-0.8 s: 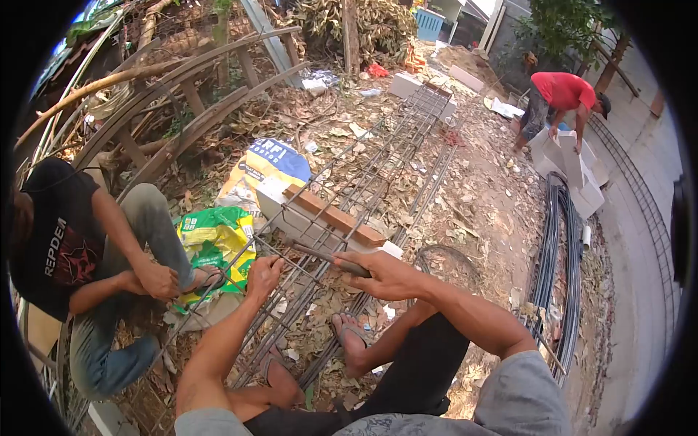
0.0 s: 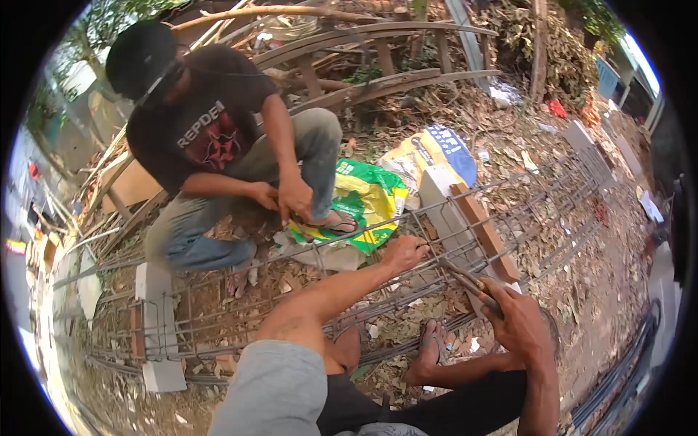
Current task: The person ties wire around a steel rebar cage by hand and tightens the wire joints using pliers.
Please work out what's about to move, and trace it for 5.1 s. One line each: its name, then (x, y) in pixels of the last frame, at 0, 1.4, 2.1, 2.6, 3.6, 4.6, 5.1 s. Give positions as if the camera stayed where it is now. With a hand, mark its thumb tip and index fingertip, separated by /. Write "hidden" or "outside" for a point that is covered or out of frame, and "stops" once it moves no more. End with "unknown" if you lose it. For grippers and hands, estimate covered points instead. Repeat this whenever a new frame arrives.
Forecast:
rusty metal pliers: (471, 286) (444, 301) (447, 302) (448, 299) (450, 304) (459, 222) (455, 226)
right hand: (487, 310)/(488, 280) (473, 325)/(462, 297) (473, 326)/(466, 308) (477, 322)/(471, 307) (478, 326)/(477, 315) (478, 229)/(456, 213) (476, 234)/(457, 215)

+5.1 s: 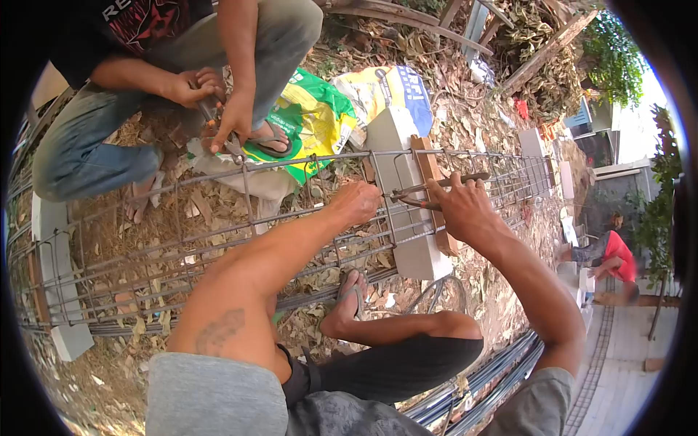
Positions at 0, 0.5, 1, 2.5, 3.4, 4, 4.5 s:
rusty metal pliers: (430, 191) (417, 194) (417, 198) (429, 198) (425, 198) (418, 189) (419, 202)
right hand: (451, 209)/(434, 180) (444, 196)/(429, 191) (430, 211)/(438, 211) (430, 200)/(448, 208) (444, 225)/(457, 220) (449, 188)/(452, 179) (442, 209)/(452, 205)

